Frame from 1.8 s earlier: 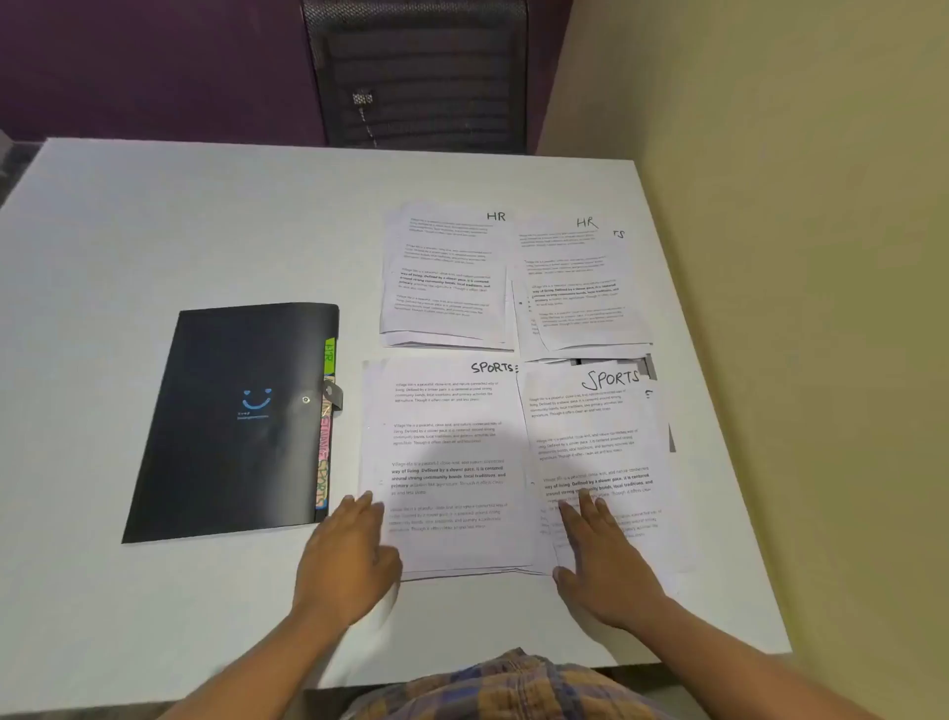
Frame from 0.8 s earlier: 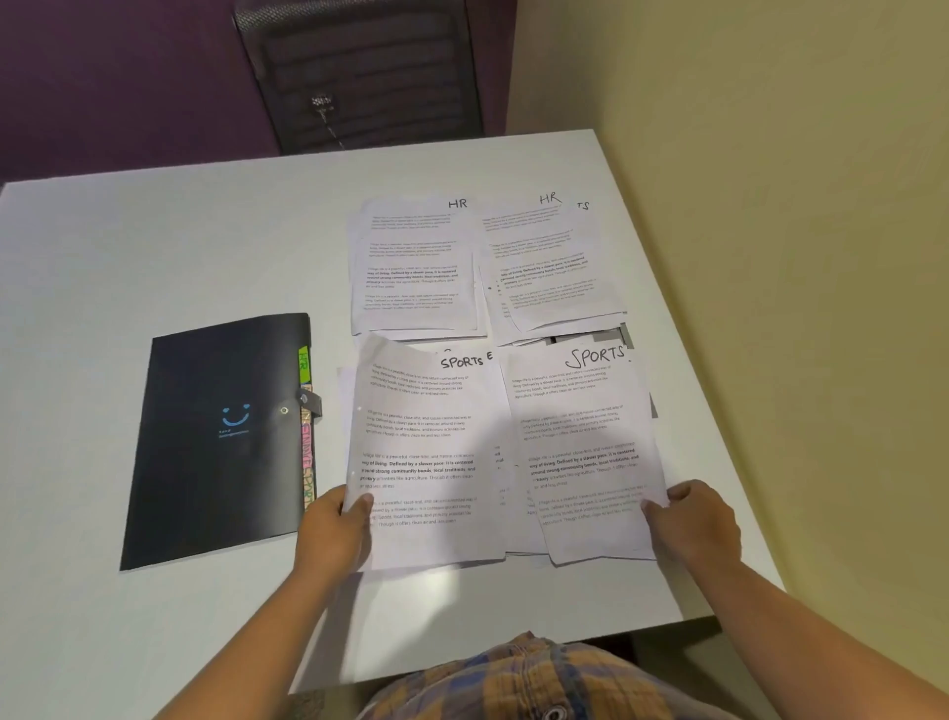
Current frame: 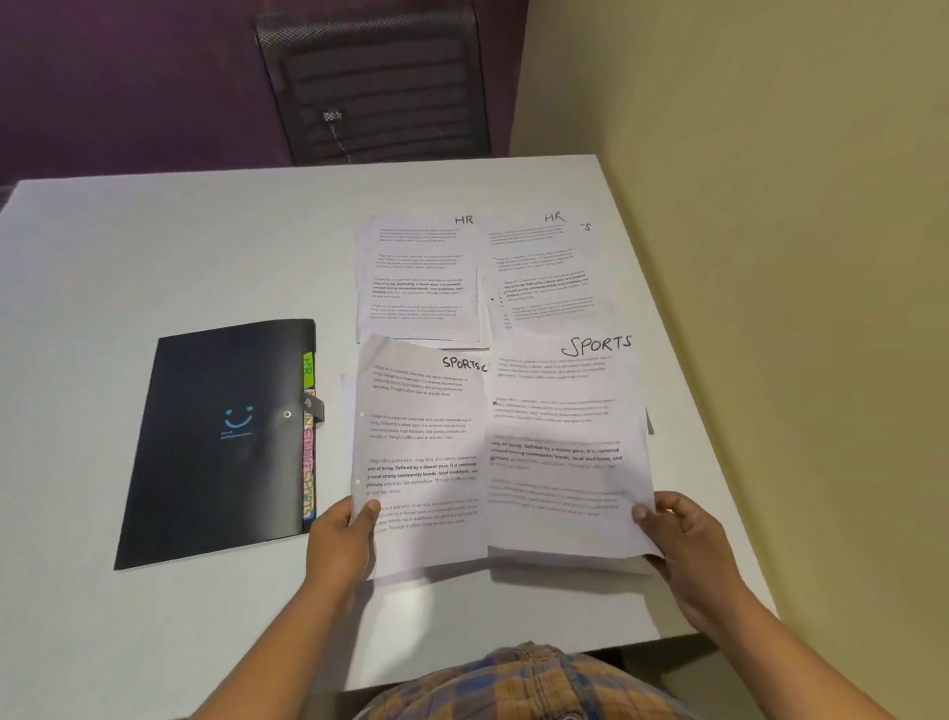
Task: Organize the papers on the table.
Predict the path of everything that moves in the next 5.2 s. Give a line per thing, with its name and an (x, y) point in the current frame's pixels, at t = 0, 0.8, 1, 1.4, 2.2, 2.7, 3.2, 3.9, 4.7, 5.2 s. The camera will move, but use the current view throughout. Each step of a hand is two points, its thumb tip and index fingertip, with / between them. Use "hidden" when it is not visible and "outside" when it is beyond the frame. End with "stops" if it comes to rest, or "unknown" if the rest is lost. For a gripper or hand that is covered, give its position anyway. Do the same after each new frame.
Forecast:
sheet labeled SPORTS: (421, 456) (466, 448) (460, 439) (502, 372) hidden hidden hidden hidden hidden hidden
sheet labeled SPORTS: (568, 442) (492, 484) (487, 475) (503, 417) (510, 431) (541, 453) (583, 470) (565, 472) (555, 473) (513, 465)
paper stack topped with FINANCE sheet: hidden (347, 432) (347, 432) (347, 432) (347, 432) (403, 461) (419, 472) (405, 489) (396, 483) (345, 426)
left hand: (375, 503)/(382, 497) (413, 493)/(429, 495) (416, 506)/(414, 470) (412, 454)/(416, 461) (439, 436)/(442, 442) (398, 459)/(380, 467) (404, 487)/(375, 485) (380, 497)/(356, 481) (336, 452)/(350, 471) (433, 449)/(432, 449)
right hand: (634, 509)/(632, 508) (535, 486)/(524, 467) (542, 477)/(531, 461) (548, 436)/(549, 417) (552, 462)/(549, 455) (594, 467)/(585, 462) (628, 490)/(621, 480) (613, 492)/(604, 482) (608, 495)/(598, 483) (577, 473)/(563, 462)

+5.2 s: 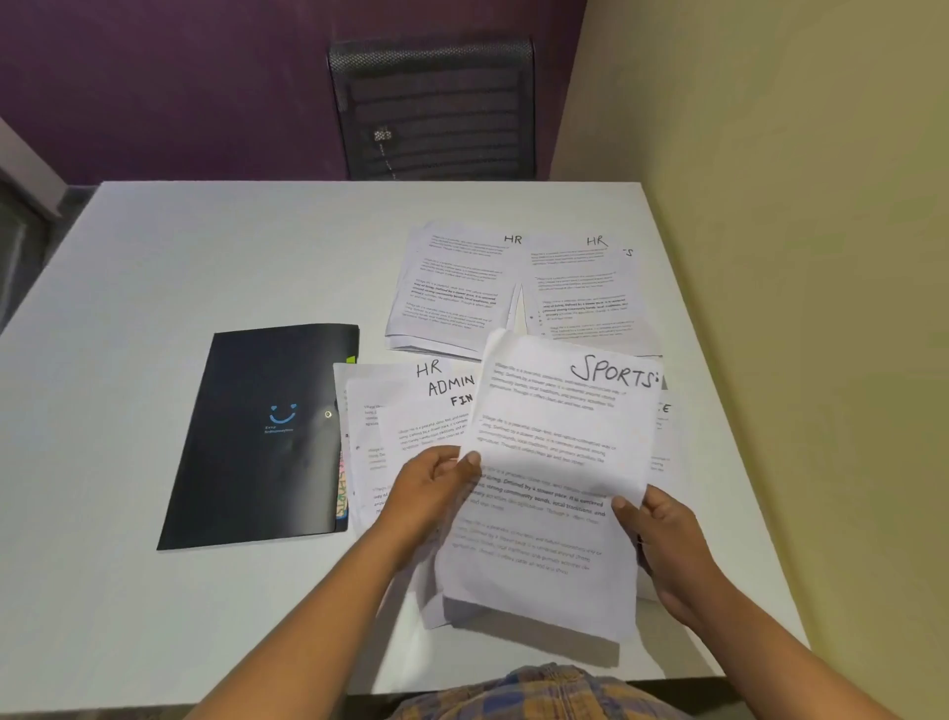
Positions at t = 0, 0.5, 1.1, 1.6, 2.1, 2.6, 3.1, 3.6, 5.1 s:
sheet labeled SPORTS: (552, 482) (512, 459) (494, 467) (496, 461) (529, 468) (534, 485) (487, 481) (532, 487) (542, 381)
paper stack topped with FINANCE sheet: (408, 445) (408, 445) (408, 445) (408, 445) (408, 445) (408, 445) (408, 445) (413, 468) (489, 537)
paper stack topped with FINANCE sheet: (670, 453) (645, 482) (619, 503) (631, 507) (671, 505) (667, 518) (664, 521) (666, 499) (666, 499)
left hand: (475, 459)/(472, 459) (451, 461)/(461, 459) (435, 474)/(441, 466) (437, 467)/(444, 457) (471, 479)/(476, 470) (475, 495)/(478, 488) (423, 482)/(437, 476) (413, 545)/(403, 484) (484, 384)/(487, 385)
right hand: (616, 497)/(601, 485) (658, 504)/(678, 516) (614, 532)/(664, 528) (672, 521)/(669, 524) (730, 521)/(736, 520) (739, 543)/(728, 536) (611, 489)/(624, 487) (589, 506)/(582, 491) (583, 403)/(585, 397)

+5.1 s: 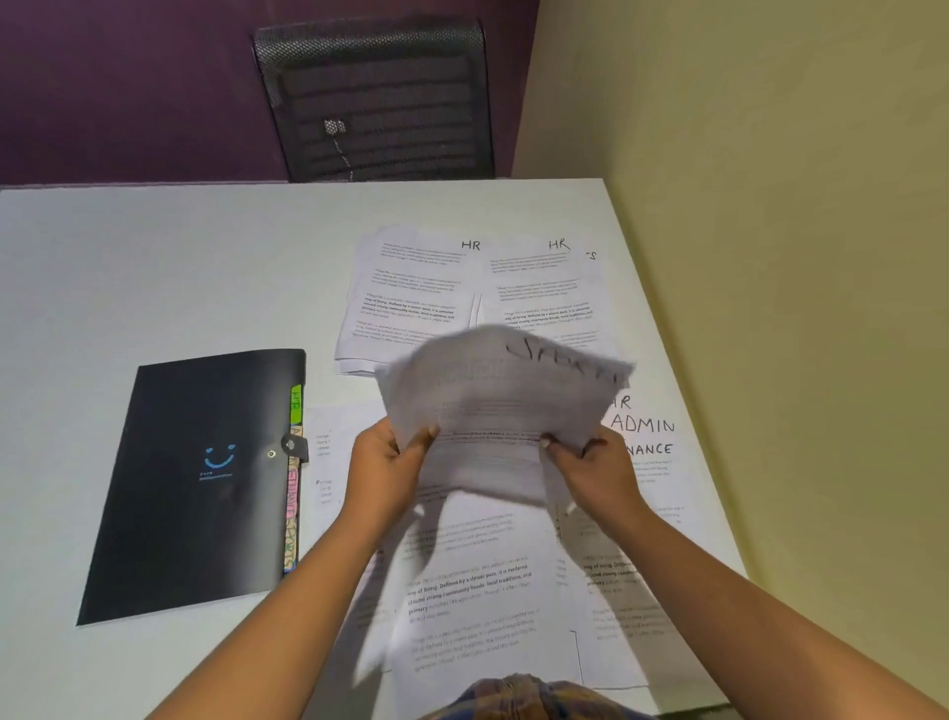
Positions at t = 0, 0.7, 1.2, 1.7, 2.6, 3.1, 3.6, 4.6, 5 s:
sheet labeled SPORTS: (497, 416) (469, 335) (461, 321) (453, 328) (461, 332) stops
paper stack topped with HR sheet: (546, 297) (574, 306) (558, 314) (557, 314) (562, 337) (557, 323) (558, 311) stops
left hand: (433, 424)/(436, 426) (401, 366)/(414, 361) (398, 354)/(405, 348) (393, 360)/(400, 353) (398, 365)/(401, 356) (394, 367)/(398, 360) (392, 368)/(396, 360) (397, 374)/(405, 366) (396, 373)/(402, 366)
right hand: (542, 436)/(544, 430) (579, 328)/(571, 343) (582, 351)/(613, 355) (576, 348)/(592, 355) (623, 396)/(608, 383) (613, 342)/(619, 362) (600, 341)/(604, 339) (606, 345)/(610, 342) (607, 355)/(613, 350)

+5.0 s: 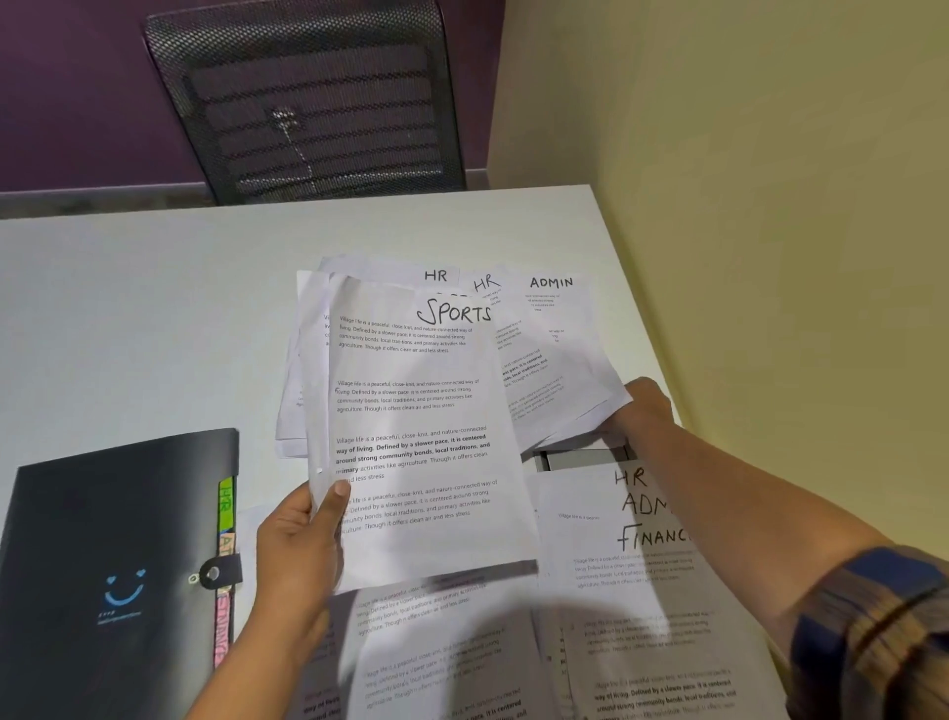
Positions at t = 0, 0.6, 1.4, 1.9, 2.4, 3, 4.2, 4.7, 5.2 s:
sheet labeled SPORTS: (427, 428) (431, 409) (431, 397) (428, 441) (374, 541) hidden hidden hidden hidden
sheet labeled SPORTS: hidden hidden (606, 342) (700, 330) (504, 529) (492, 613) (470, 568) (425, 500) (483, 415)
paper stack topped with HR sheet: (546, 364) (548, 362) (554, 369) (514, 296) stops
left hand: (344, 485)/(352, 471) (352, 465)/(362, 455) (354, 450)/(362, 437) (338, 507)/(351, 487) (359, 607)/(370, 575) (358, 670)/(374, 622) (370, 589)/(383, 558) (335, 496)/(338, 476) (353, 488)/(360, 490)
right hand: (608, 415)/(615, 409) (617, 407)/(621, 411) (623, 399)/(630, 403) (791, 383)/(785, 385) (591, 644)/(586, 608) (570, 645)/(552, 586) (499, 580)/(514, 549) (519, 506)/(507, 505) (533, 437)/(528, 433)

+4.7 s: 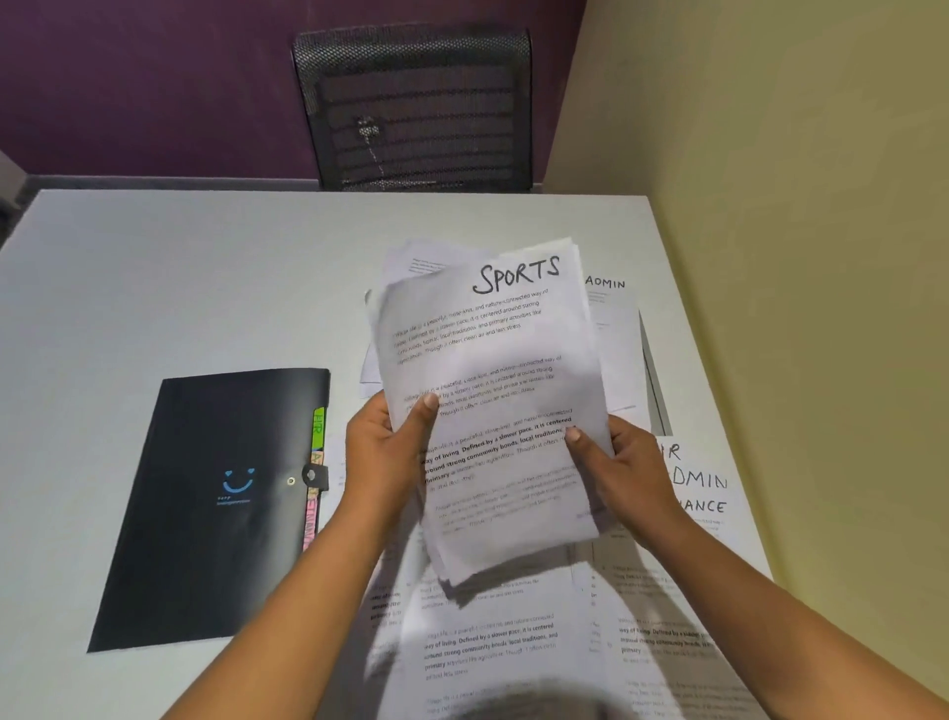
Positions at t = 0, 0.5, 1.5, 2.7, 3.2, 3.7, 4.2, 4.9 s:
sheet labeled SPORTS: (497, 413) (537, 374) (546, 383) stops
sheet labeled SPORTS: hidden hidden hidden (436, 259) (435, 257) (446, 256) (430, 264) (403, 284)
paper stack topped with HR sheet: (408, 275) (408, 275) (450, 293) (428, 311) (418, 330) (427, 336) (435, 335) (438, 343)
left hand: (431, 396)/(433, 384) (429, 413)/(434, 417) (398, 330)/(396, 348) (362, 297)/(368, 324) (327, 333)/(315, 322) (343, 344)/(345, 328) (414, 333)/(407, 337) (389, 318)/(382, 342)
right hand: (571, 429)/(560, 430) (580, 396)/(575, 393) (586, 400)/(584, 405) (585, 399)/(589, 413) (585, 400)/(585, 402) stops

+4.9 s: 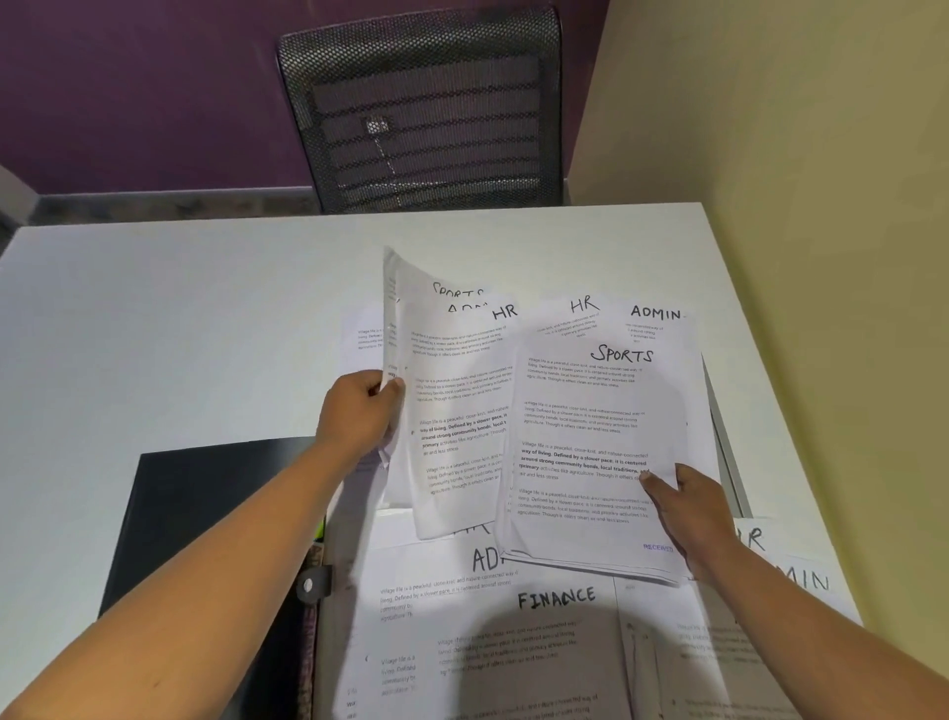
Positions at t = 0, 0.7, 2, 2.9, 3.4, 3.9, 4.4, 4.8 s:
sheet labeled SPORTS: (415, 334) (389, 282) outside outside outside (567, 687) (575, 706) (560, 669)
paper stack topped with HR sheet: (460, 413) (462, 471) stops
left hand: (399, 382)/(392, 414) (316, 339)/(331, 331) outside outside outside outside outside outside
right hand: (642, 471)/(641, 470) (648, 466)/(643, 466) outside outside outside outside outside outside

